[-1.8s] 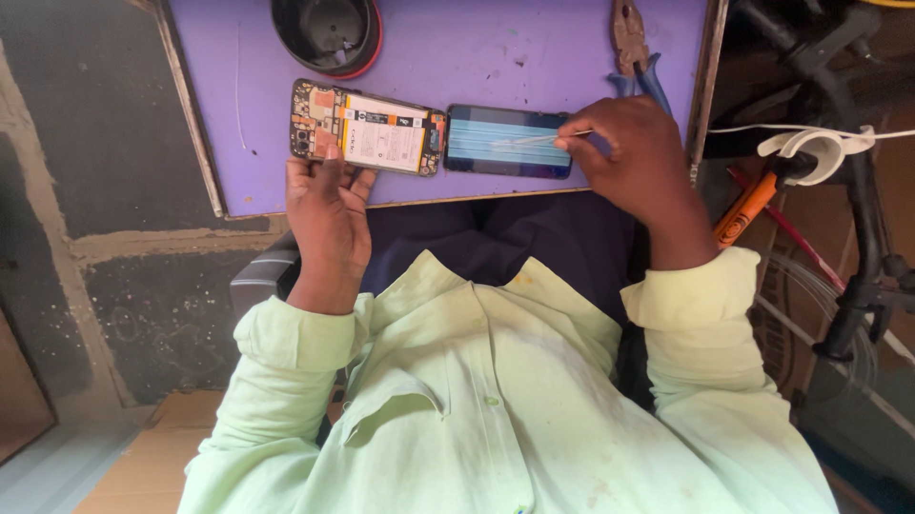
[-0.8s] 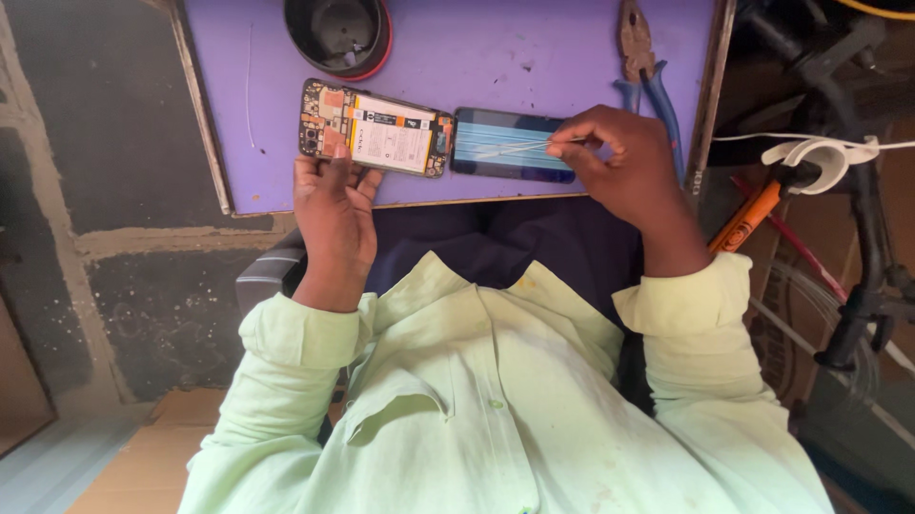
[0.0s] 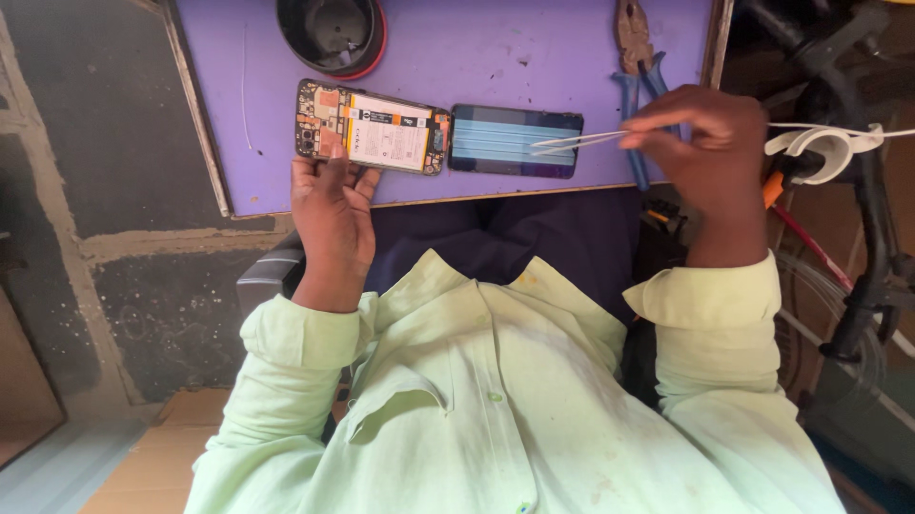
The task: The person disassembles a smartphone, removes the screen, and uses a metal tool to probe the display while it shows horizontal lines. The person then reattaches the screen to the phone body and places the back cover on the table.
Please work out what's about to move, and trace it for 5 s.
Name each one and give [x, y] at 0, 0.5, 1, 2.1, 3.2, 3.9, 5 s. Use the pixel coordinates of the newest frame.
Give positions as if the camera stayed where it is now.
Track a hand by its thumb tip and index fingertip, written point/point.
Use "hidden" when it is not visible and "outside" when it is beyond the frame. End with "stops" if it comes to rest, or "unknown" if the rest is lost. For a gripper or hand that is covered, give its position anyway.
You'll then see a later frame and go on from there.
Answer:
metal tweezers: [583, 140] [590, 141] [604, 131] [609, 129] [567, 125] [558, 144] [566, 143]
right hand: [621, 133]/[627, 126] [630, 137]/[628, 132] [631, 133]/[637, 119] [645, 130]/[645, 122] [594, 134]/[606, 128] [573, 147]/[564, 141] [577, 144]/[564, 141]

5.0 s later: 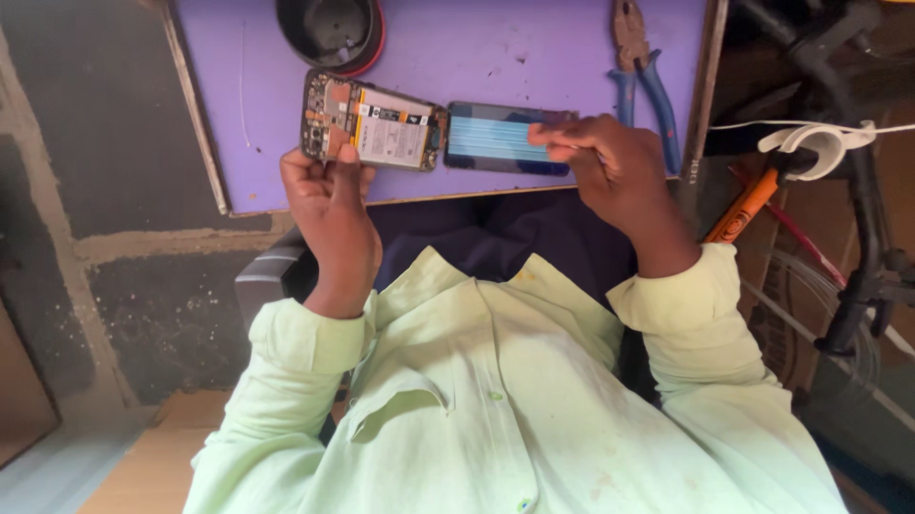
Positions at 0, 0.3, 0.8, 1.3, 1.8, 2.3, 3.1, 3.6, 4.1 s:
opened smartphone body with exposed battery: [372, 123] [381, 130] [385, 129] [400, 133] stops
metal tweezers: [563, 140] [554, 143] [570, 144] [566, 148] [564, 138] [558, 149] [512, 152] [524, 154] [554, 140]
left hand: [346, 147]/[327, 145] [366, 160]/[341, 156] [375, 165]/[347, 158] [396, 171]/[364, 149] [399, 171]/[380, 158] [397, 170]/[362, 149] stops
right hand: [575, 141]/[561, 138] [574, 144]/[564, 141] [586, 147]/[569, 143] [585, 145]/[578, 144] [575, 142]/[578, 138] [579, 145]/[576, 139] [531, 158]/[533, 155] [540, 156]/[541, 157] [569, 135]/[572, 140]

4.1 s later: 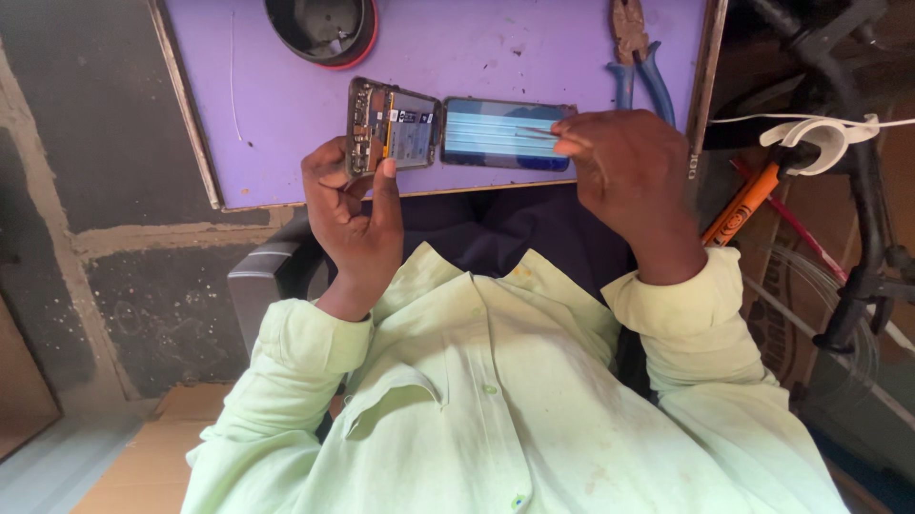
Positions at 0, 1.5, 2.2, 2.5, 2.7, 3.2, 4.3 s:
opened smartphone body with exposed battery: [392, 127] [383, 126] [370, 120] [373, 119] [371, 121] stops
metal tweezers: [550, 136] [541, 150] [546, 151] [565, 132] [576, 126] [565, 146] [592, 134]
left hand: [390, 167]/[362, 149] [376, 162]/[342, 145] [354, 152]/[326, 149] [354, 152]/[325, 146] [351, 151]/[322, 146] [345, 151]/[316, 141] [344, 152]/[314, 142]
right hand: [565, 130]/[569, 135] [569, 132]/[581, 122] [596, 129]/[602, 131] [611, 128]/[616, 128] [619, 125]/[621, 123] [609, 136]/[618, 135] [630, 126]/[639, 116]

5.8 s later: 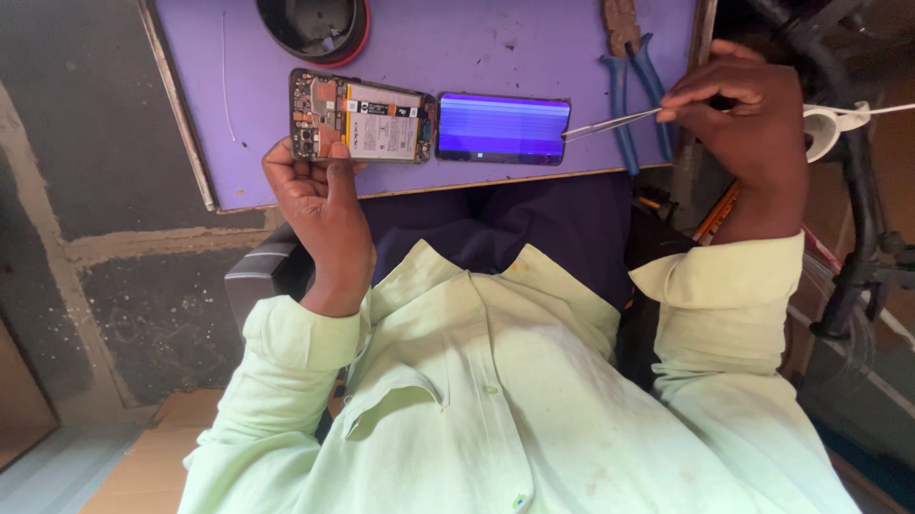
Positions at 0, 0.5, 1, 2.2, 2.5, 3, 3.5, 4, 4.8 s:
metal tweezers: [615, 123] [585, 139] [529, 134] [520, 81] [496, 128] [481, 131] [468, 138] [477, 135] [477, 119]
right hand: [674, 104]/[672, 107] [639, 118]/[646, 127] [571, 123]/[583, 124] [557, 88]/[574, 83] [533, 127]/[546, 123] [513, 136]/[532, 128] [509, 147]/[521, 143] [515, 144]/[528, 143] [515, 128]/[534, 126]

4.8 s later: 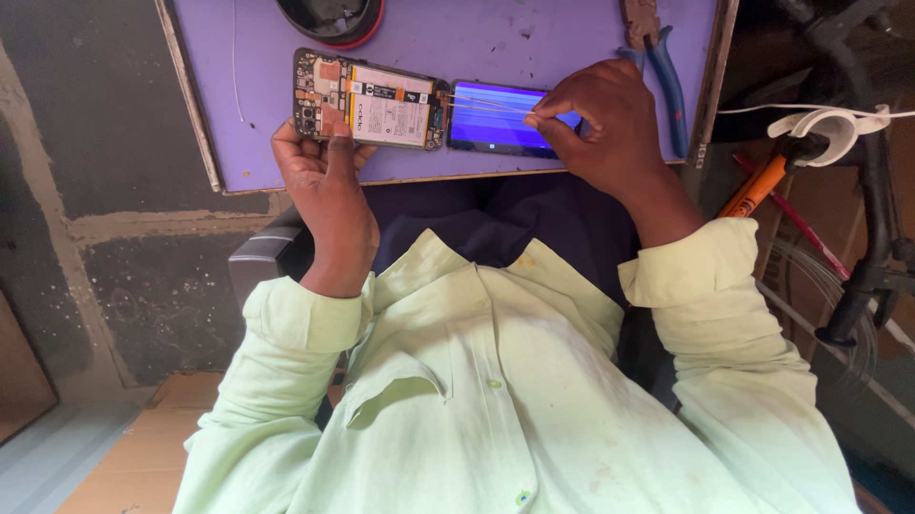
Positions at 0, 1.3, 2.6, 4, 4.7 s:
right hand: [530, 118]/[550, 117] [535, 108]/[535, 108] [538, 106]/[536, 109] [516, 117]/[522, 107] [521, 114]/[524, 106]

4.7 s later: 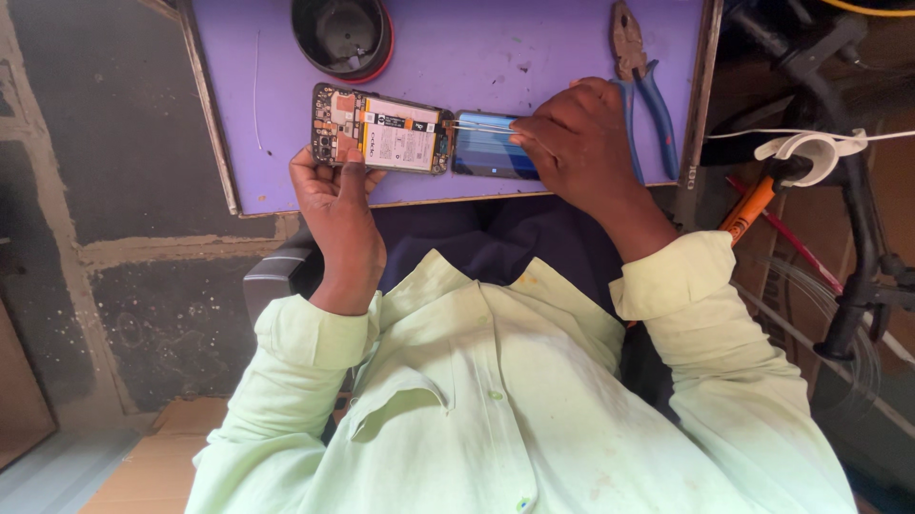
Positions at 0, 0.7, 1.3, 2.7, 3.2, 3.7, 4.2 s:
opened smartphone body with exposed battery: [382, 130] [382, 130] [380, 129] [383, 126] [380, 134] [381, 132] [414, 104]
metal tweezers: [489, 128] [493, 129] [505, 136] [496, 140] [547, 105] [609, 120] [609, 120]
left hand: [352, 151]/[332, 143] [352, 151]/[332, 143] [348, 147]/[330, 141] [355, 150]/[329, 139] [348, 147]/[331, 142] [345, 145]/[345, 140] [377, 122]/[371, 103]
right hand: [516, 139]/[519, 132] [518, 135]/[518, 133] [527, 150]/[533, 141] [513, 153]/[515, 150] [565, 115]/[573, 105] [514, 164]/[525, 119] [479, 166]/[501, 81]

